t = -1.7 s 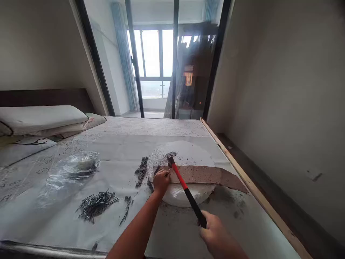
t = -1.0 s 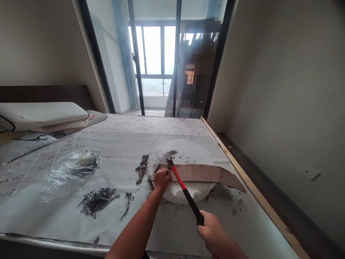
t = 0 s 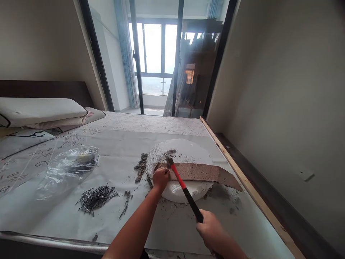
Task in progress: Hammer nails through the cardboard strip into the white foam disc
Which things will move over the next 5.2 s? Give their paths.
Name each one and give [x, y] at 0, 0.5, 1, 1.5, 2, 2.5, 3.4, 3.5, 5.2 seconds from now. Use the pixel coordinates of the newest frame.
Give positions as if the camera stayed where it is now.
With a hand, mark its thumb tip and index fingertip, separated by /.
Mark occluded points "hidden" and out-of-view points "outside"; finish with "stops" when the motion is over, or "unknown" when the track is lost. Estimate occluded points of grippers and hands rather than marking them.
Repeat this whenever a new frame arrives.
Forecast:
claw hammer with red and black handle: [185, 191] [188, 185] [185, 191] [185, 188] [189, 185] [184, 191] [188, 184] [186, 187] [192, 201]
right hand: [201, 229]/[200, 225] [200, 225]/[201, 224] [200, 228]/[199, 226] [199, 228]/[198, 225] [200, 225]/[200, 223] [199, 228]/[198, 226] [197, 225]/[198, 223] [197, 227]/[198, 224] [195, 223]/[194, 219]

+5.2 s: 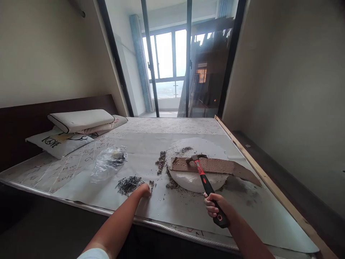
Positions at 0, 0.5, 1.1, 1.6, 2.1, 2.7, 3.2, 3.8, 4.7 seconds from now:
claw hammer with red and black handle: [205, 183] [207, 176] [208, 174] [208, 169] [203, 172] [204, 172] [206, 171] [204, 173] [201, 178]
thin steel nail: hidden [175, 166] [186, 161] stops
right hand: [208, 199]/[208, 197] [207, 197]/[208, 194] [216, 204]/[216, 200] [217, 202]/[216, 199] [214, 202]/[214, 200] [214, 202]/[214, 201] [214, 203]/[214, 201] stops

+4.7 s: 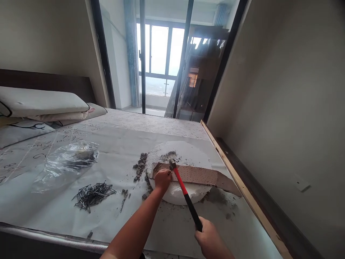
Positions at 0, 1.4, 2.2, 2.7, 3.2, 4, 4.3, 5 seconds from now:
claw hammer with red and black handle: [187, 196] [189, 198] [188, 199] [193, 205] [198, 206] [195, 194] [184, 190] [182, 192]
left hand: [172, 172]/[172, 175] [165, 172]/[168, 169] [155, 167]/[156, 166] [134, 180]/[134, 181] [118, 210]/[114, 210] [152, 171]/[150, 172] [153, 173]/[151, 176] [153, 172]/[153, 173]
right hand: [200, 233]/[200, 232] [198, 236]/[201, 237] [195, 237]/[198, 235] [194, 232]/[194, 228] [198, 229]/[198, 224] [194, 222]/[195, 216] [189, 221]/[190, 219] [187, 224]/[187, 218]

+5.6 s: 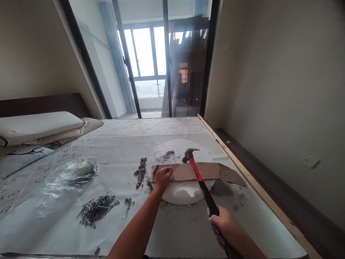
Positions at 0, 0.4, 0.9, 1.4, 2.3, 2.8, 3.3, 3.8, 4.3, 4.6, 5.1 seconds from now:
claw hammer with red and black handle: [204, 189] [196, 189] [188, 184] [185, 191] [192, 185] [191, 193] [193, 190] [193, 190] [188, 194] [187, 196] [188, 187]
left hand: [173, 169]/[174, 170] [173, 169]/[174, 171] [172, 172]/[174, 173] [172, 172]/[173, 173] [174, 172]/[175, 173] [174, 173]/[175, 174] [173, 173]/[174, 174] [174, 173]/[174, 175] [173, 174]/[174, 175] [173, 175]/[174, 177] [151, 166]/[158, 163]
right hand: [208, 219]/[209, 216] [208, 228]/[207, 226] [205, 225]/[205, 222] [204, 227]/[205, 222] [206, 223]/[204, 219] [207, 227]/[206, 220] [208, 226]/[207, 222] [205, 227]/[206, 223] [207, 231]/[205, 228] [206, 232]/[205, 228] [203, 233]/[206, 230]

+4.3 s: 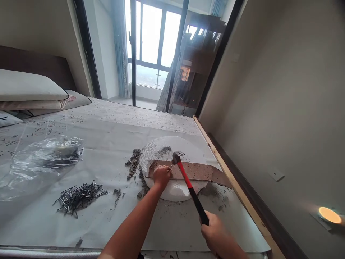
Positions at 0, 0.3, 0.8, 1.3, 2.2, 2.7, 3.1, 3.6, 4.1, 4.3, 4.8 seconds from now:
claw hammer with red and black handle: [192, 191] [190, 192] [196, 185] [200, 191] [191, 183] [192, 183] [188, 196] [170, 221] [170, 224] stops
left hand: [171, 169]/[171, 170] [170, 170]/[171, 172] [153, 158]/[159, 156] [152, 163]/[153, 163] [155, 176]/[155, 168] [154, 177]/[153, 167] [139, 167]/[140, 160] [140, 171]/[140, 167] [148, 169]/[146, 163] stops
right hand: [205, 227]/[205, 224] [204, 227]/[205, 224] [207, 228]/[209, 225] [212, 242]/[212, 239] [202, 223]/[204, 220] [202, 223]/[203, 222] [207, 234]/[202, 231] [195, 228]/[190, 226] [174, 190]/[172, 193] [155, 169]/[155, 171] [147, 173]/[150, 169]

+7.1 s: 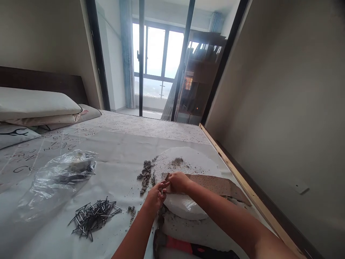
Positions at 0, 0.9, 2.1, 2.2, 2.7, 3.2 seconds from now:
right hand: [171, 186]/[173, 184] [170, 173]/[170, 173] [174, 186]/[176, 183] [175, 186]/[177, 182] [177, 178]/[178, 177] [173, 181]/[173, 181]

